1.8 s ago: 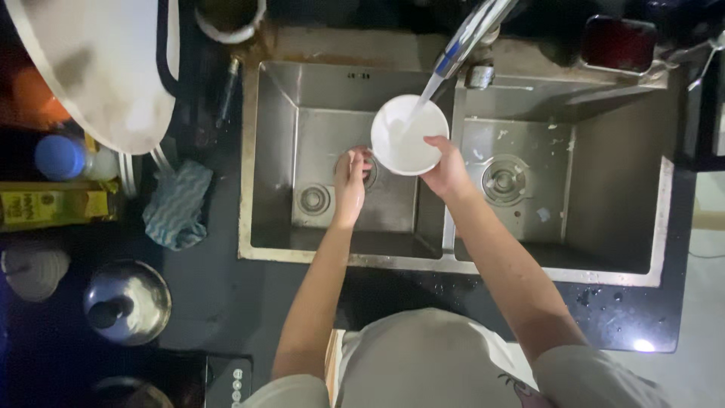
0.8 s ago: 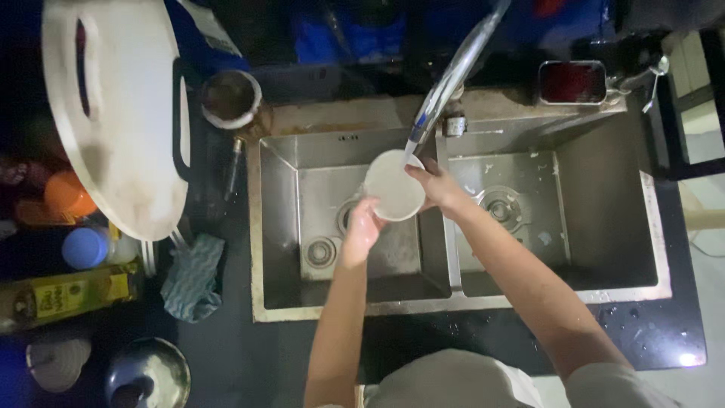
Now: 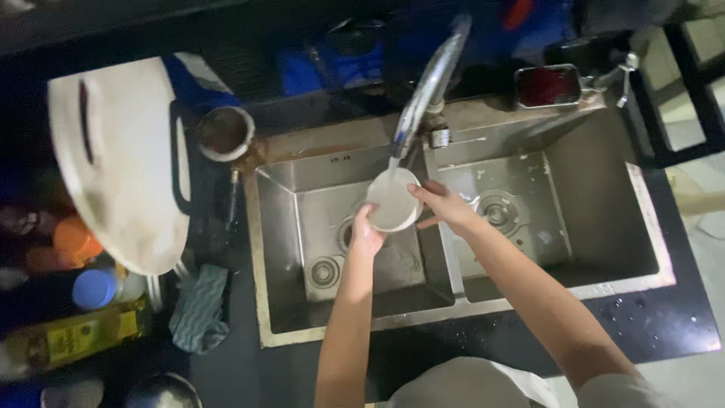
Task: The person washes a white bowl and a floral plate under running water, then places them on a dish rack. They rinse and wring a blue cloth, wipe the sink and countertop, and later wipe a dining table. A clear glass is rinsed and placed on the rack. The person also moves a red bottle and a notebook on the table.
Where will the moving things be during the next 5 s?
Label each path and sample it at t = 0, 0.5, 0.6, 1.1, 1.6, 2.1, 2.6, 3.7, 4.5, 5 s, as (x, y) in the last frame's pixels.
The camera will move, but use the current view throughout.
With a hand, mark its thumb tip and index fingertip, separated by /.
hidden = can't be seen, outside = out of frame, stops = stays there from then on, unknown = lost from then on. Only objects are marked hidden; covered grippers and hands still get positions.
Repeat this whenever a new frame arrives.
white bowl: (394, 199) (399, 190) (411, 186) (401, 211) (408, 187) (416, 197) (383, 232) (417, 238) outside hidden
left hand: (376, 192)/(389, 187) (390, 196)/(388, 173) (397, 189)/(405, 169) (386, 208)/(385, 196) (385, 187)/(382, 172) (397, 189)/(396, 169) (368, 241)/(382, 214) (402, 254)/(398, 236) (507, 226)/(518, 188) outside
right hand: (410, 187)/(409, 190) (426, 192)/(407, 192) (440, 182)/(428, 174) (477, 148)/(481, 130) (471, 142)/(477, 122) (488, 119)/(475, 111) (497, 174)/(484, 165) (442, 255)/(428, 229) outside unknown

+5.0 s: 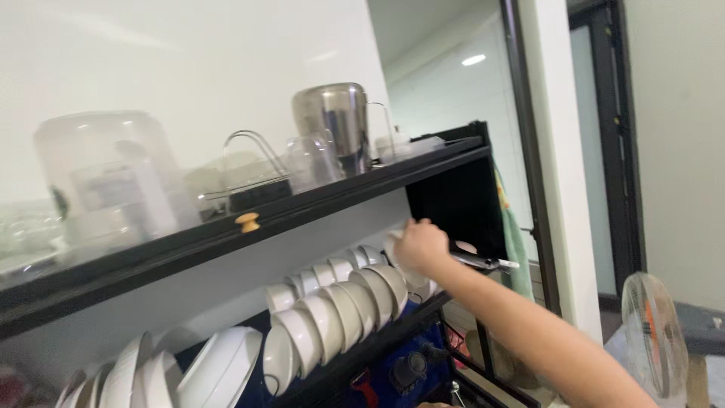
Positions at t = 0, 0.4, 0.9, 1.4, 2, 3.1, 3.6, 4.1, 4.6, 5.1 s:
white bowl: (397, 246) (396, 271) (397, 269) hidden hidden hidden hidden hidden hidden hidden
left hand: outside/(470, 394) outside outside outside outside outside outside outside outside outside
right hand: (392, 236)/(415, 227) (370, 255)/(397, 256) (387, 276)/(393, 255) outside outside outside outside outside outside outside

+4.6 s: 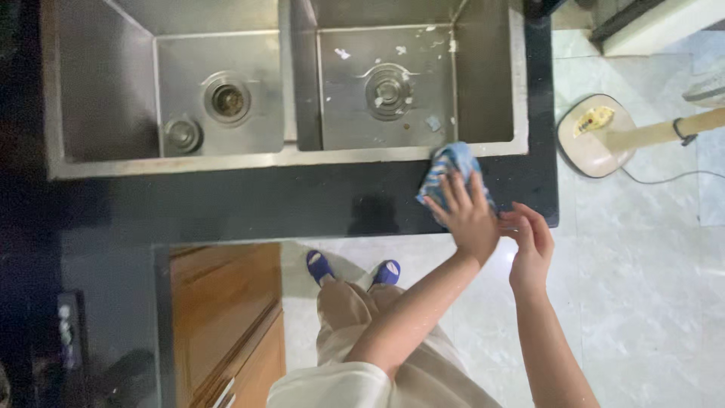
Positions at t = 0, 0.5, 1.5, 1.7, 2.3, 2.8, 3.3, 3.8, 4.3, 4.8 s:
blue zigzag cloth: (453, 181) (512, 132) (251, 82) (252, 78) (256, 83) (254, 130) (232, 56) (290, 55) (353, 50) (348, 42)
round metal drain stopper: (387, 92) (387, 92) (396, 116) (395, 119) (359, 101) (333, 91) stops
left hand: (483, 199)/(471, 169) (532, 156)/(536, 136) (265, 125)/(266, 100) (262, 124)/(261, 98) (264, 124)/(260, 100) (252, 131)/(254, 122) (252, 52)/(254, 44) (328, 46)/(326, 40) (390, 44)/(374, 41) (357, 72)/(363, 52)
right hand: (523, 219)/(516, 207) (524, 209)/(531, 192) (395, 118)/(395, 104) (391, 125)/(396, 110) (355, 106)/(359, 92) outside outside outside outside (369, 41)/(367, 35)

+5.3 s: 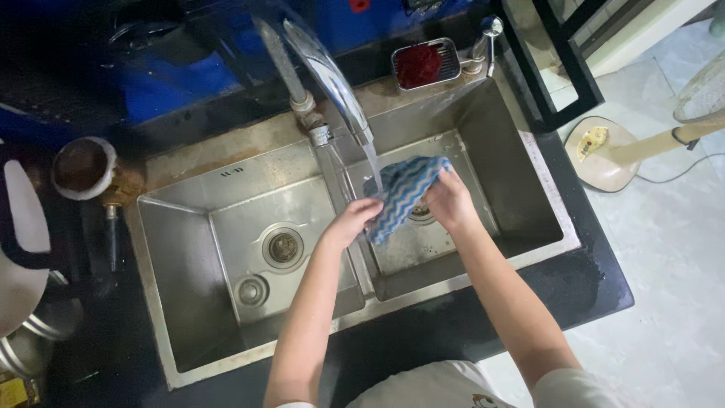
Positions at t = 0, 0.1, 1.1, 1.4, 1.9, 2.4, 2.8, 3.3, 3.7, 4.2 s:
blue zigzag cloth: (403, 193) (406, 199) (400, 185) (405, 173) (403, 171) (399, 198) (400, 192) (442, 122) (401, 163) (408, 173)
left hand: (388, 204)/(393, 202) (392, 213)/(397, 209) (407, 154)/(407, 157) (413, 192)/(405, 172) (398, 143)/(396, 134) (384, 179)/(371, 160) (414, 158)/(400, 144) (439, 108)/(443, 106) (397, 153)/(380, 147) (401, 156)/(396, 167)
right hand: (439, 170)/(428, 158) (446, 163)/(429, 156) (417, 180)/(416, 161) (415, 171)/(421, 158) (410, 165)/(435, 165) (423, 180)/(428, 171) (409, 141)/(408, 128) (405, 151)/(375, 155) (409, 142)/(381, 144) (394, 149)/(375, 156)

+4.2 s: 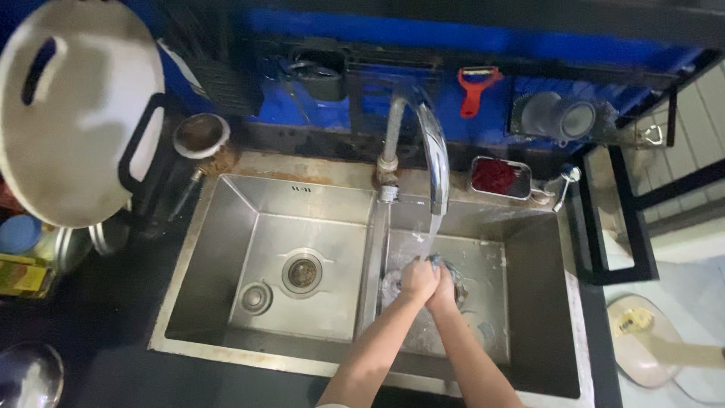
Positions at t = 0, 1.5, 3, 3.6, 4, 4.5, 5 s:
blue zigzag cloth: (443, 272) (432, 268) (424, 290) (451, 262) (434, 249) (434, 280) (442, 257)
left hand: (444, 255)/(434, 261) (438, 244)/(430, 249) (440, 250)/(430, 257) (451, 229)/(441, 220) (442, 238)/(425, 239) (463, 253)/(447, 243) (423, 232)/(420, 225)
right hand: (440, 246)/(420, 243) (437, 239)/(417, 235) (437, 246)/(414, 240) (465, 242)/(439, 227) (445, 228)/(430, 224) (443, 248)/(412, 249) (442, 245)/(433, 236)

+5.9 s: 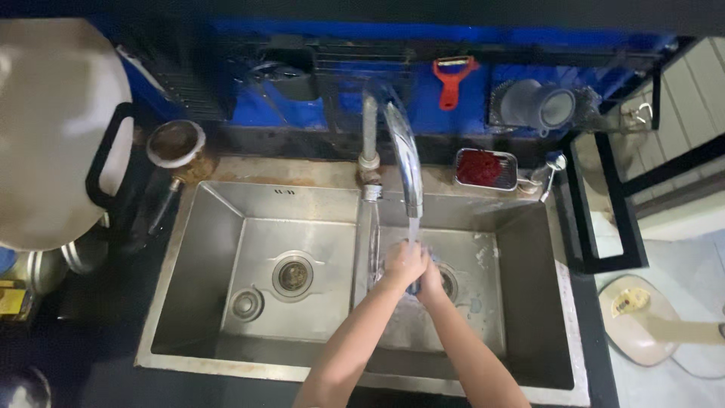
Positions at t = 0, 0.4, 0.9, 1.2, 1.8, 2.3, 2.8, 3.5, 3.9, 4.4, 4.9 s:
blue zigzag cloth: (416, 280) (441, 254) (430, 247) (448, 260) (452, 265) (362, 246) (296, 233) (303, 257) (303, 277) (299, 250) (331, 278)
left hand: (432, 246)/(423, 247) (458, 235)/(446, 224) (429, 240)/(420, 239) (447, 231)/(420, 225) (446, 303)/(447, 267) (326, 245)/(316, 236) (273, 258)/(251, 230) (290, 256)/(283, 231) (299, 243)/(312, 229) (285, 238)/(276, 222) (301, 260)/(308, 245)
right hand: (424, 238)/(404, 236) (444, 235)/(417, 231) (428, 238)/(415, 234) (454, 240)/(440, 235) (466, 256)/(454, 250) (382, 243)/(384, 232) (321, 220)/(314, 205) (327, 266)/(318, 259) (321, 249)/(271, 261) (294, 262)/(311, 259) (305, 290)/(317, 294)

